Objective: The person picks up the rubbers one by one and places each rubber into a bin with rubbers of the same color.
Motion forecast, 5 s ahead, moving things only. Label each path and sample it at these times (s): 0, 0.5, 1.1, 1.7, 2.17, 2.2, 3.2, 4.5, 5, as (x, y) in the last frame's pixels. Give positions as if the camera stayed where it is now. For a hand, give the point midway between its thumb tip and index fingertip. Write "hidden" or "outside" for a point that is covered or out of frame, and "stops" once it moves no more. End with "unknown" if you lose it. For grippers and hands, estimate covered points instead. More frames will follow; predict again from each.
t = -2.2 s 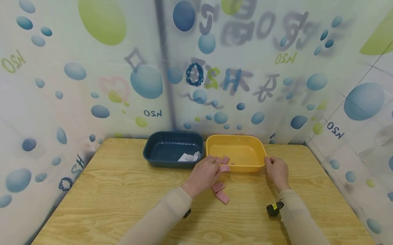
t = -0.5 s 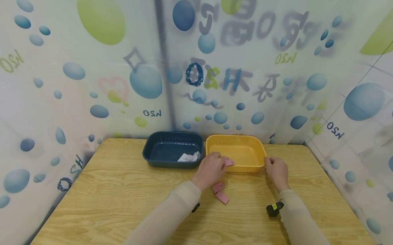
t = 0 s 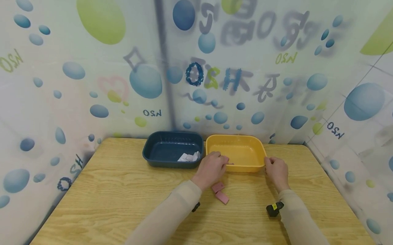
pink rubber: (218, 186) (218, 186) (218, 186) (218, 186) (218, 186) (218, 186) (219, 185) (226, 175) (230, 170)
left hand: (223, 162) (219, 165) (216, 170) (215, 184) (214, 186) (214, 186) (213, 188) (217, 177) (221, 169)

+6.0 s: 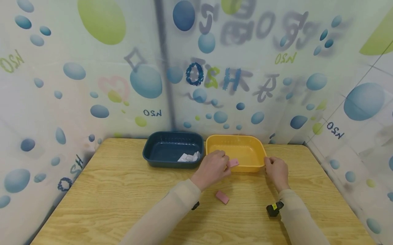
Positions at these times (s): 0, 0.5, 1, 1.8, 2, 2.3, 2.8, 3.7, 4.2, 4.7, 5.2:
left hand: (223, 167) (223, 165) (224, 165) (225, 163) (223, 163) (222, 164) (224, 166) (219, 183) (222, 192) (219, 197) (213, 195)

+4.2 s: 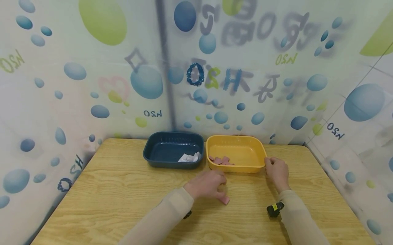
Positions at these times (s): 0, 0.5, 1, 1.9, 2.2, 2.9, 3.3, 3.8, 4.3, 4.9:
pink rubber: (224, 199) (224, 199) (223, 198) (223, 198) (224, 197) (229, 186) (230, 180) (231, 172) (232, 167) (233, 165)
left hand: (222, 193) (219, 198) (213, 196) (212, 195) (214, 194) (221, 187) (221, 179) (223, 171) (224, 167) (224, 167)

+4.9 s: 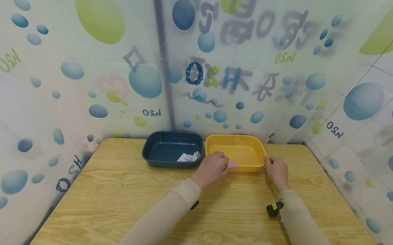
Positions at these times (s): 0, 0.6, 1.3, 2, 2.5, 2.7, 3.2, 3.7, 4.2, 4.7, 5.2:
left hand: (224, 166) (224, 164) (224, 162) (228, 161) (226, 160) (225, 159) (223, 160) (215, 157) (189, 152) (159, 148) (140, 147)
right hand: (263, 163) (263, 163) (263, 162) (263, 162) (263, 162) (263, 162) (262, 162) (262, 162) (264, 161) (264, 157) (265, 153)

